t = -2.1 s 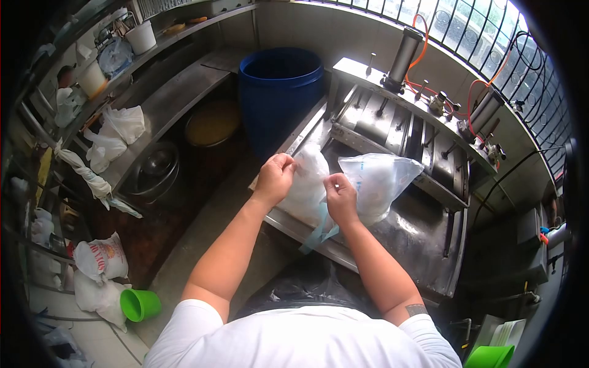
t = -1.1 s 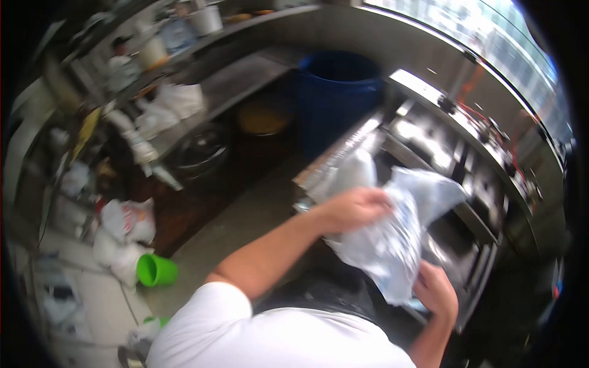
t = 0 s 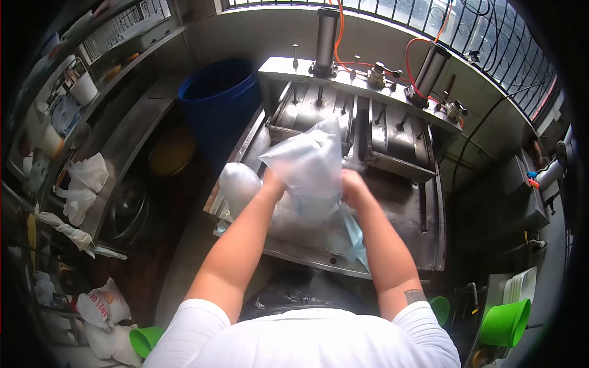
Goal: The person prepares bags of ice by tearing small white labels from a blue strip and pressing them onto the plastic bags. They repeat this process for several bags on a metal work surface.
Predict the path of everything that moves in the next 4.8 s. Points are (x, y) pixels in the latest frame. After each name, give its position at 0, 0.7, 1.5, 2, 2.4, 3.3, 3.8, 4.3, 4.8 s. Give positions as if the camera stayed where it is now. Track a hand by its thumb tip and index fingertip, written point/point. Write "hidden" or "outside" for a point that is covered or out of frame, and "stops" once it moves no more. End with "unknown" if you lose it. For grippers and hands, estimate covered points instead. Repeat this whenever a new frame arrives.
blue label strip: (354, 237) (359, 235) (316, 263) (292, 243) (275, 245) (282, 261) (280, 262) (262, 253) (251, 244)
small white label: hidden hidden hidden hidden hidden (274, 248) (266, 237) (259, 237) (235, 181)
left hand: (298, 158)/(295, 161) (311, 208)/(294, 182) (304, 243)/(303, 246) (258, 231)/(258, 232) (268, 233)/(268, 231) (266, 249)/(267, 247) (264, 246)/(263, 235) (251, 232)/(250, 231) (232, 185)/(229, 183)
right hand: (332, 171)/(327, 171) (333, 185)/(333, 174) (317, 236)/(314, 229) (328, 249)/(320, 244) (282, 257)/(282, 254) (279, 255)/(277, 251) (275, 252)/(265, 237) (273, 251)/(261, 240) (254, 218)/(255, 199)

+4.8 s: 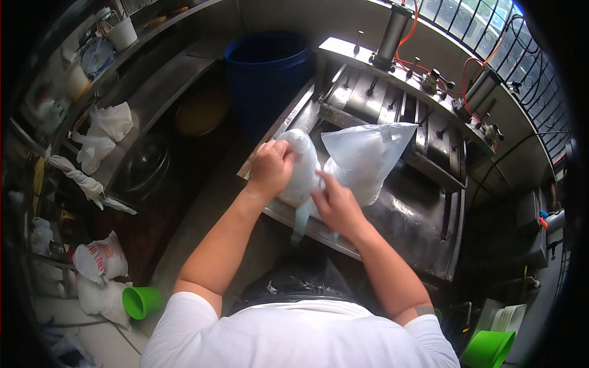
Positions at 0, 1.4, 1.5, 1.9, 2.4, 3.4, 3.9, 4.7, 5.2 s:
blue label strip: (303, 217) (282, 218) (269, 236) (378, 223) (377, 223) (376, 222) (367, 213) (358, 245) (326, 240)
clear plastic bag: (299, 164) (293, 164) (312, 182) (329, 254) (369, 248) (359, 160) (375, 142) (366, 163) (366, 163)
left hand: (293, 151)/(290, 150) (240, 130)/(260, 131) (263, 144)/(276, 149) (349, 231)/(351, 228) (382, 201)/(386, 199) (334, 169)/(337, 171) (373, 173)/(360, 145) (349, 230)/(354, 226) (319, 224)/(316, 224)
right hand: (313, 191)/(315, 170) (327, 178)/(324, 171) (337, 189)/(330, 182) (376, 208)/(373, 181) (387, 227)/(372, 205) (373, 175)/(369, 174) (383, 161)/(381, 148) (359, 215)/(355, 225) (328, 239)/(326, 236)

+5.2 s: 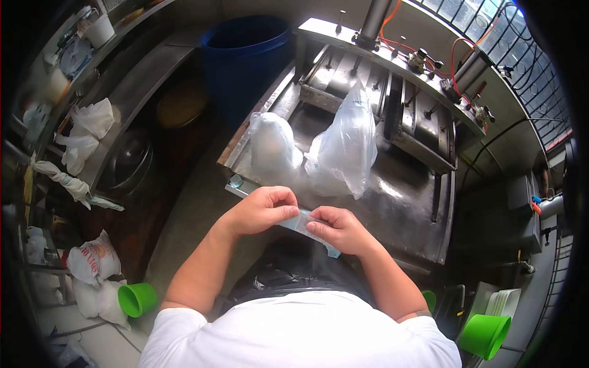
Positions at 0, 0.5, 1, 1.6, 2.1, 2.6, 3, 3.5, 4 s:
blue label strip: (306, 226) (304, 222) (295, 220) (287, 215) (304, 207) (294, 196) (296, 199) hidden hidden
clear plastic bag: (273, 147) (273, 147) (273, 147) (273, 147) (276, 150) (269, 154) (268, 148) (282, 181) (336, 263)
small white label: hidden (298, 205) (279, 185) (288, 195) (267, 139) (264, 141) (264, 128) hidden hidden
left hand: (297, 210)/(295, 210) (294, 213)/(291, 203) (271, 187)/(271, 181) (277, 188)/(280, 187) (263, 136)/(259, 135) (253, 121)/(243, 112) (238, 98)/(240, 101) (228, 143)/(251, 152) (346, 225)/(350, 226)
right hand: (308, 225)/(306, 222) (300, 212)/(296, 210) (302, 217)/(294, 199) (296, 210)/(285, 192) (283, 156)/(290, 141) (280, 135)/(283, 131) (285, 131)/(288, 130) (303, 224)/(303, 224) (356, 242)/(344, 219)

